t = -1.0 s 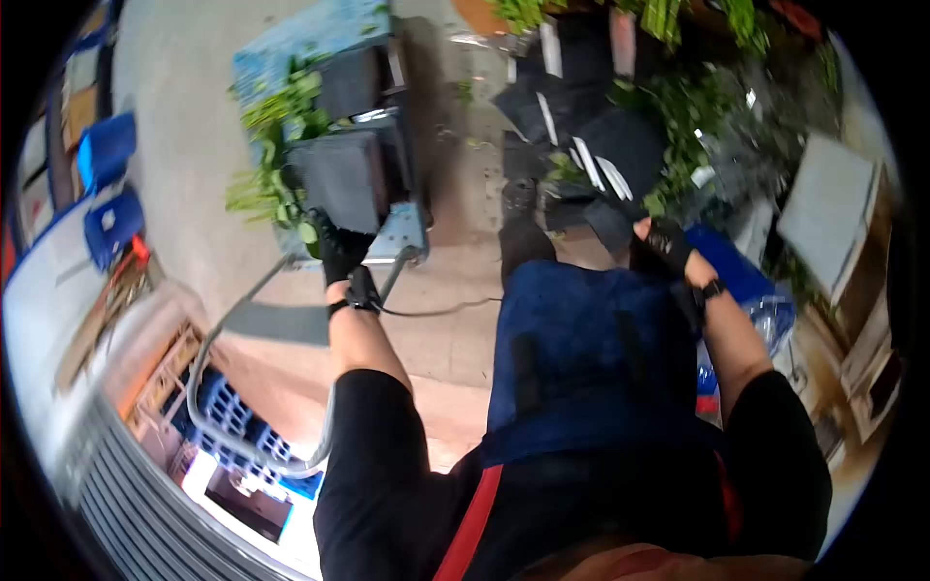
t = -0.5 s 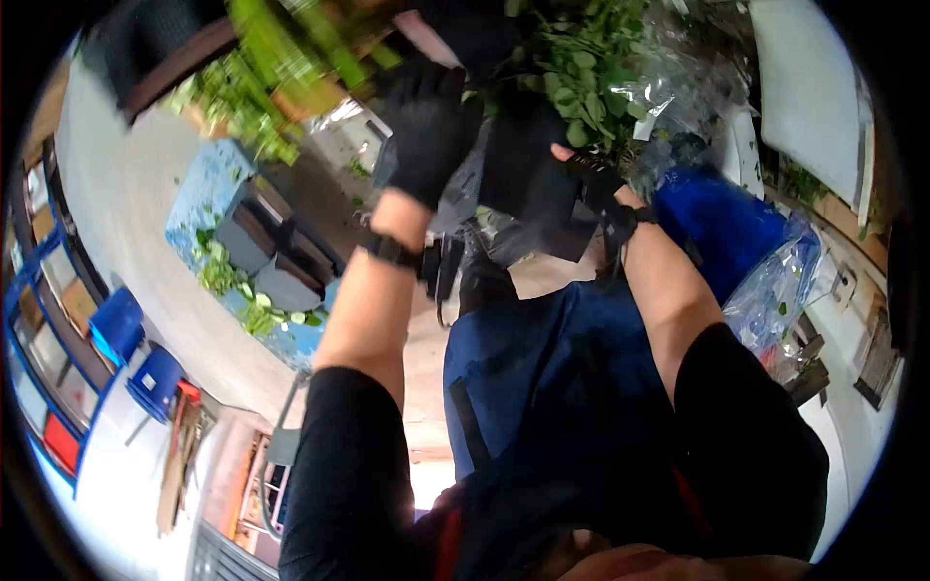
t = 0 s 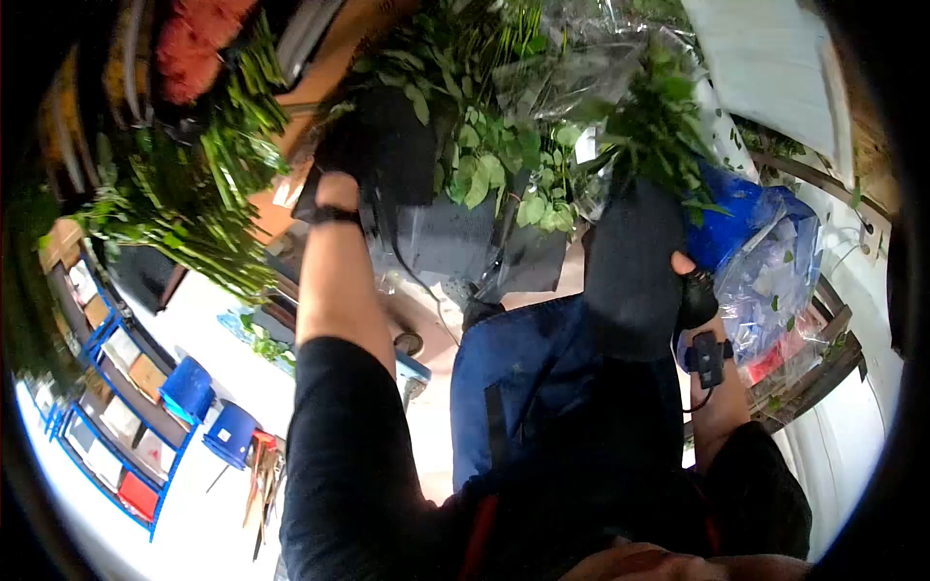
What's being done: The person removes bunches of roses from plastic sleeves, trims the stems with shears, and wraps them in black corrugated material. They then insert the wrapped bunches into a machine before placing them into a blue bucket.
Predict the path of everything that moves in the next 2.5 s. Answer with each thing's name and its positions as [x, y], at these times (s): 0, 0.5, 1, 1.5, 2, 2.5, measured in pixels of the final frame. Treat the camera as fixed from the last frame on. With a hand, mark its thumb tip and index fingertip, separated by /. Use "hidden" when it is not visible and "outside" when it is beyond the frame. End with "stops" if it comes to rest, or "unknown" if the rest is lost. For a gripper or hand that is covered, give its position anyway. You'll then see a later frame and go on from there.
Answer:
rose bunch in black corrugated wrap: [644, 206] [636, 347] hidden hidden hidden hidden
left hand: [368, 130]/[359, 119] [513, 423]/[503, 362] unknown
right hand: [678, 252]/[669, 235] [693, 436]/[690, 368] [855, 427]/[858, 386] unknown

